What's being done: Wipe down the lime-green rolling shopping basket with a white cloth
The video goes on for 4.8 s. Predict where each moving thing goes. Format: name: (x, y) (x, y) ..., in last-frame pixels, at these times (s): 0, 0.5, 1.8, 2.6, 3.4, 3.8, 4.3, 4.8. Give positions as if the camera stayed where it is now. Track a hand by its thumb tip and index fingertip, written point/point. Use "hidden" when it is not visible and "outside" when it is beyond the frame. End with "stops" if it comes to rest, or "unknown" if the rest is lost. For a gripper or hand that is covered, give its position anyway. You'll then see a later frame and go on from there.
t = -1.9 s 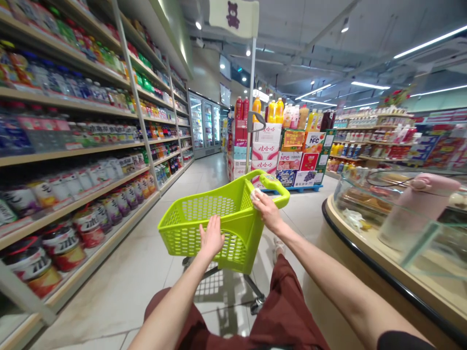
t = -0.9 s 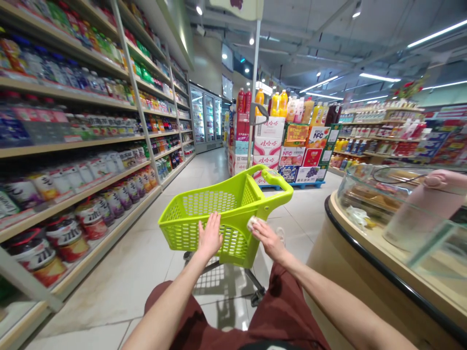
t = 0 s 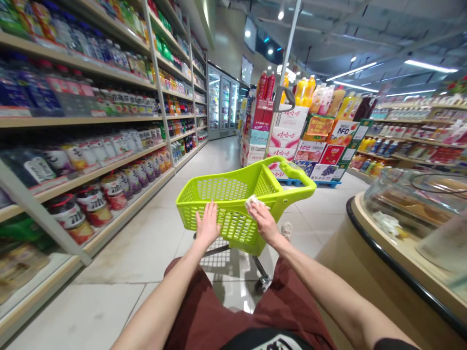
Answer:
white cloth: (251, 202) (228, 208) (183, 211) (184, 218) (175, 220) (190, 202) (203, 205) (212, 201)
left hand: (218, 224)/(218, 205) (210, 234)/(212, 215) (176, 235)/(175, 229) (192, 224)/(192, 217) (179, 223)/(186, 218) (182, 225)/(179, 220) (193, 234)/(192, 223) (202, 235)/(202, 223)
right hand: (255, 220)/(246, 213) (232, 223)/(223, 218) (186, 223)/(181, 221) (191, 224)/(186, 207) (174, 234)/(167, 227) (191, 214)/(186, 214) (203, 219)/(198, 219) (212, 218)/(205, 217)

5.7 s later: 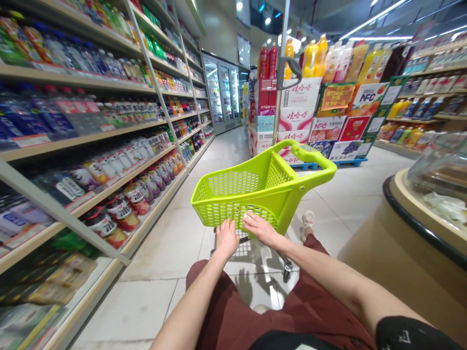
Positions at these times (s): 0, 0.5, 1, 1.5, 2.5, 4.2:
lime-green rolling shopping basket: (248, 194) (249, 193) (250, 197) (250, 193) (242, 176) hidden
white cloth: (247, 216) (262, 214) (278, 206) (286, 190) (275, 171) hidden
left hand: (236, 234)/(235, 220) (248, 232)/(248, 217) (257, 231)/(259, 215) (243, 218)/(244, 202) (237, 199)/(238, 194) unknown
right hand: (248, 227)/(242, 226) (264, 224)/(258, 221) (283, 217)/(274, 214) (292, 203)/(282, 197) (278, 180)/(270, 176) unknown

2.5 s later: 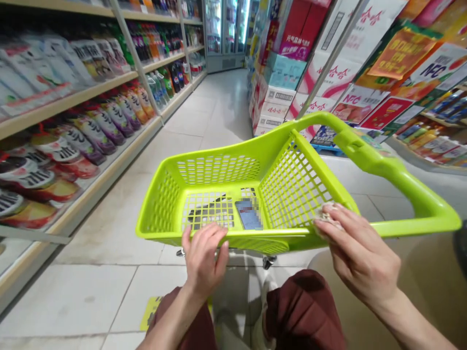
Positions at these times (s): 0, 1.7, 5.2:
lime-green rolling shopping basket: (244, 194) hidden (281, 199)
white cloth: (326, 216) hidden (305, 205)

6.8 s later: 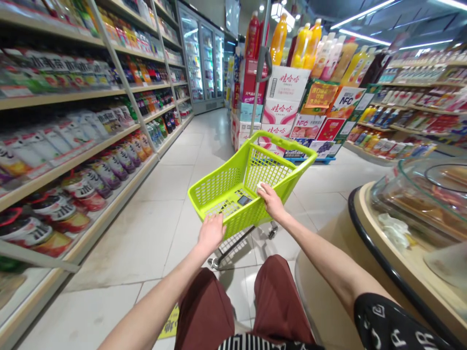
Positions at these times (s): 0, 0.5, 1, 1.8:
lime-green rolling shopping basket: (242, 193) (251, 199) (256, 197) (260, 198)
white cloth: (260, 186) (278, 189) (280, 193) (279, 218)
left hand: (225, 226)/(223, 216) (242, 233)/(236, 230) (262, 231)/(253, 229) (250, 231)/(252, 218)
right hand: (265, 199)/(256, 192) (284, 200)/(274, 194) (285, 205)/(275, 198) (281, 226)/(277, 214)

